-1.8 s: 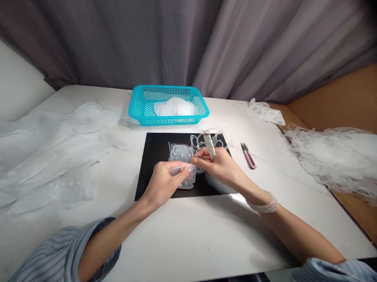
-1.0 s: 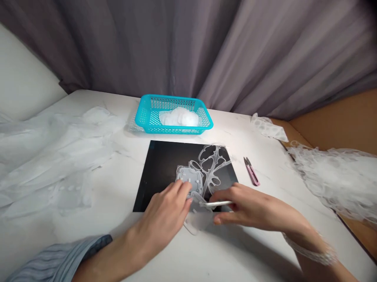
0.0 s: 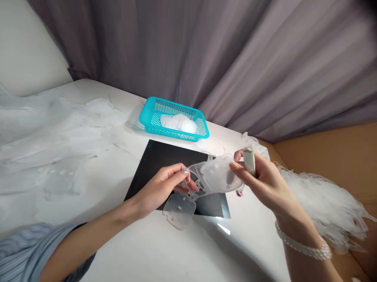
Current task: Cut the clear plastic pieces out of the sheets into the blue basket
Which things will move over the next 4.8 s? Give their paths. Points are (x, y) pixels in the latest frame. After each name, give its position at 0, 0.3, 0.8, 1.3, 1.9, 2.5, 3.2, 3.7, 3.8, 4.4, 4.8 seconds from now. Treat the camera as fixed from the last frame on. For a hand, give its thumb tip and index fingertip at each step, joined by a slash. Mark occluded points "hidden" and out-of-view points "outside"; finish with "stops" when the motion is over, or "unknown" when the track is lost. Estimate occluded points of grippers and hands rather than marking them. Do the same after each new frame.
white pen-style craft knife: (249, 161) (208, 149) (208, 181) (206, 158) (197, 167) (202, 178) (189, 200) (194, 189) (195, 190) (255, 151) (264, 154)
clear plastic sheet remnant: (197, 184) (193, 182) (190, 177) (185, 180) (185, 180) (185, 180) (185, 180) (185, 180) (185, 180) (192, 178) (186, 176)
clear plastic piece with tabs: (219, 174) (194, 160) (180, 159) (180, 159) (180, 159) (180, 159) (180, 159) (180, 159) (180, 159) (225, 148) (224, 155)
left hand: (190, 170)/(190, 185) (171, 163)/(172, 169) (181, 185)/(182, 169) (176, 183)/(176, 169) (175, 188)/(175, 170) (174, 187)/(174, 169) (175, 188)/(172, 173) (175, 189)/(175, 174) (174, 190)/(175, 175) (174, 190)/(180, 171) (173, 170)/(177, 172)
right hand: (231, 164)/(236, 166) (203, 153)/(205, 150) (206, 177)/(206, 177) (191, 152)/(185, 159) (177, 163)/(174, 165) (183, 171)/(178, 172) (178, 178)/(173, 172) (178, 173)/(171, 167) (177, 173)/(169, 166) (235, 146)/(231, 147) (248, 148)/(246, 143)

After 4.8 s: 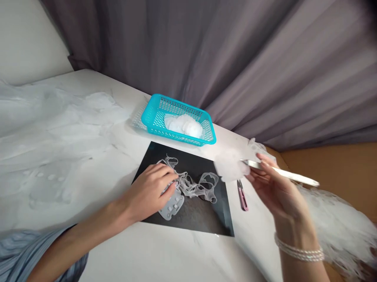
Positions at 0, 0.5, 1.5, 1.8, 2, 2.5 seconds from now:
white pen-style craft knife: (282, 172) (244, 175) (257, 181) (255, 177) (256, 177) (252, 177)
clear plastic sheet remnant: (188, 186) (169, 204) stops
clear plastic piece with tabs: (231, 165) (195, 179) (191, 191) (189, 187) stops
left hand: (175, 181)/(179, 182) (187, 184)/(190, 189) (172, 174)/(186, 181) (179, 180)/(177, 154) (178, 179)/(173, 153) (177, 180)/(176, 155)
right hand: (262, 163)/(260, 157) (226, 166)/(215, 162) (236, 176)/(219, 177) (236, 172)/(228, 189) (236, 171)/(231, 188) (233, 171)/(226, 186)

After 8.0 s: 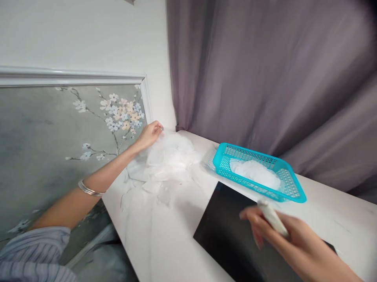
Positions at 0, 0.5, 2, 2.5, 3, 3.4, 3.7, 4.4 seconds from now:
white pen-style craft knife: hidden (201, 115) outside (372, 194) outside outside (333, 185) (315, 212)
full clear plastic sheet: (170, 153) (180, 160) outside (299, 259) (277, 266) (302, 277) (258, 258) (280, 281)
left hand: (164, 130)/(165, 130) (195, 133)/(196, 114) outside/(346, 211) (307, 218)/(290, 195) (334, 231)/(269, 229) (334, 217)/(309, 224) (312, 193)/(320, 211) (284, 201)/(263, 205)

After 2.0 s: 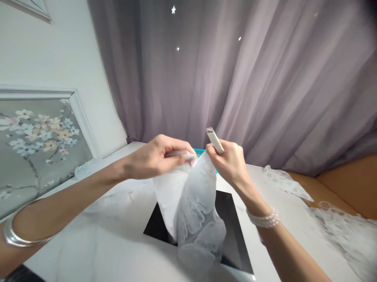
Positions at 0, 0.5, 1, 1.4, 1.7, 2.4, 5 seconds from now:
white pen-style craft knife: (215, 141) (206, 155) (240, 156) (219, 156) (199, 156) (195, 172) hidden
full clear plastic sheet: (194, 208) (183, 198) (169, 205) (183, 206) (164, 207) (175, 213) (259, 193)
left hand: (191, 154)/(187, 163) (187, 175)/(186, 167) (182, 173)/(162, 185) (188, 168)/(180, 176) (186, 161)/(191, 169) (180, 171)/(169, 176) (144, 179)/(149, 183)
right hand: (209, 148)/(215, 157) (216, 144)/(214, 150) (249, 147)/(245, 148) (223, 149)/(219, 151) (206, 162)/(194, 155) (187, 173)/(193, 183) unknown

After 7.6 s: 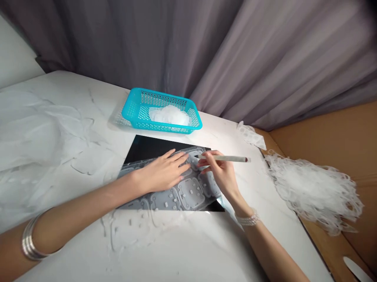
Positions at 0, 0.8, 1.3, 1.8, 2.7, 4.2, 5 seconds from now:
white pen-style craft knife: (224, 158) (214, 164) (210, 181) (188, 184) (251, 151) (238, 145) (245, 139)
rounded square clear plastic piece: (197, 159) (195, 156) (195, 156) (195, 156) (209, 152) (188, 154) (186, 150)
left hand: (183, 175)/(189, 166) (182, 177)/(191, 167) (181, 177)/(186, 170) (180, 177)/(185, 168) (188, 159)/(193, 157) (174, 146)/(177, 140) (172, 145)/(179, 147)
right hand: (208, 152)/(203, 157) (195, 158)/(191, 160) (194, 168)/(189, 169) (189, 168)/(180, 158) (235, 141)/(224, 137) (219, 147)/(219, 170) (223, 143)/(222, 167)

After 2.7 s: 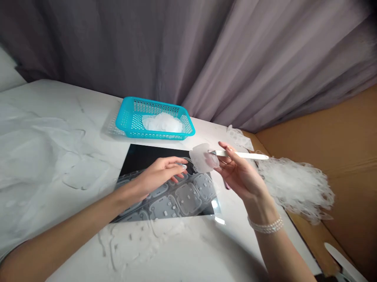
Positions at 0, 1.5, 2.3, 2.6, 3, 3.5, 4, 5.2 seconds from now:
white pen-style craft knife: (240, 155) (229, 151) (235, 145) (234, 144) (203, 101) (211, 151) (216, 158) (177, 200)
rounded square clear plastic piece: (203, 157) (184, 161) (181, 156) (182, 155) (170, 113) (164, 122) stops
left hand: (185, 166)/(188, 164) (170, 154)/(173, 148) (168, 154)/(175, 155) (169, 155)/(174, 155) (159, 147)/(163, 145) (165, 171)/(172, 173) (162, 176)/(166, 160) (150, 187)/(160, 181)
right hand: (226, 147)/(216, 143) (213, 154)/(214, 175) (216, 150)/(216, 172) (215, 148)/(212, 170) (189, 96)/(183, 114) (201, 146)/(191, 158) (197, 154)/(190, 154) (167, 183)/(159, 182)

